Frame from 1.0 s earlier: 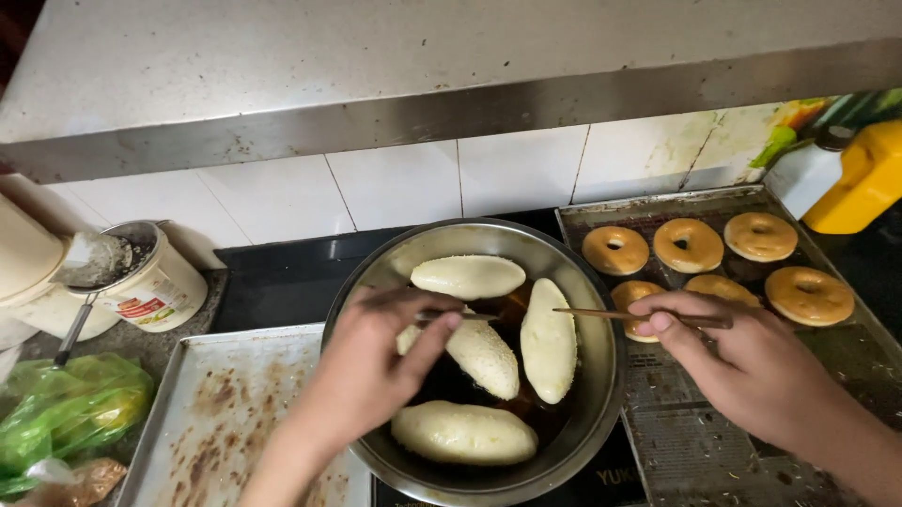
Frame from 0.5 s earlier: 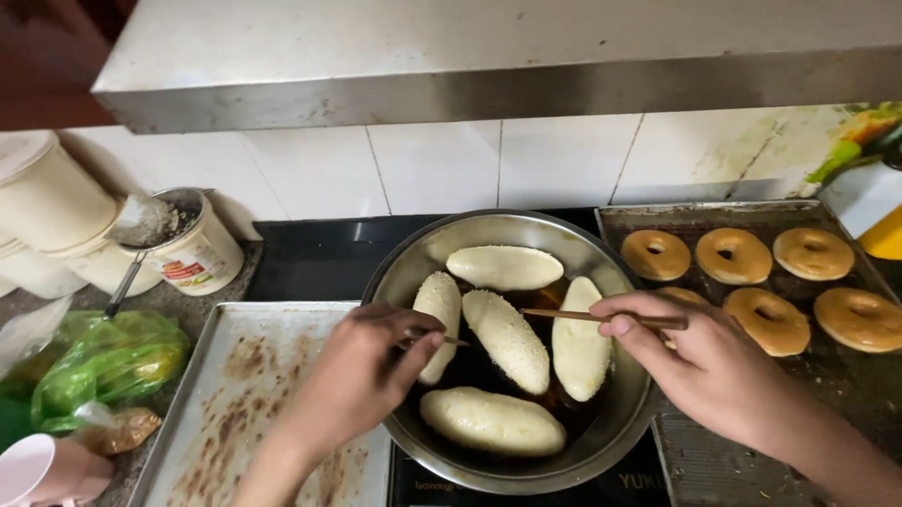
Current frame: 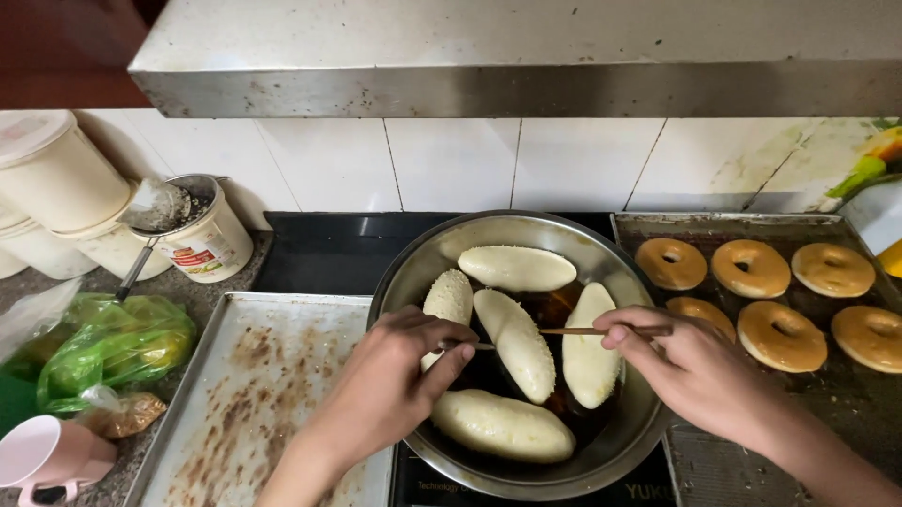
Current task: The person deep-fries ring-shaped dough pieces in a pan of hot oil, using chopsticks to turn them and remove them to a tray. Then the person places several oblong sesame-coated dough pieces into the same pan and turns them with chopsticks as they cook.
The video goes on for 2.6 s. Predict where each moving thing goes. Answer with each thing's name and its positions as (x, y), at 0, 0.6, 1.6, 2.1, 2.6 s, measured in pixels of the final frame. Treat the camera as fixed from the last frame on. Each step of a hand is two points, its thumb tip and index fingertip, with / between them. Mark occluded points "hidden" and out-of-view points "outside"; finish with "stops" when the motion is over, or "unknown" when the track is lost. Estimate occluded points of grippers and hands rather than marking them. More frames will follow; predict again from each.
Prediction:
wooden chopstick: (603, 331) (615, 324) (529, 306) (517, 314) (528, 300)
wooden chopstick: (459, 345) (461, 346) (374, 343) (374, 344) (372, 327)
oblong sesame dough piece: (516, 344) (521, 339) (533, 350) stops
oblong sesame dough piece: (445, 314) (445, 314) (434, 322) (447, 335) (448, 323)
left hand: (476, 354)/(480, 346) (473, 357)/(476, 349) (374, 357)/(378, 347) (379, 353)/(384, 337) (369, 335)/(377, 324)
right hand: (615, 335)/(602, 348) (627, 324)/(612, 331) (540, 306)/(525, 306) (524, 314)/(518, 328) (537, 296)/(525, 296)

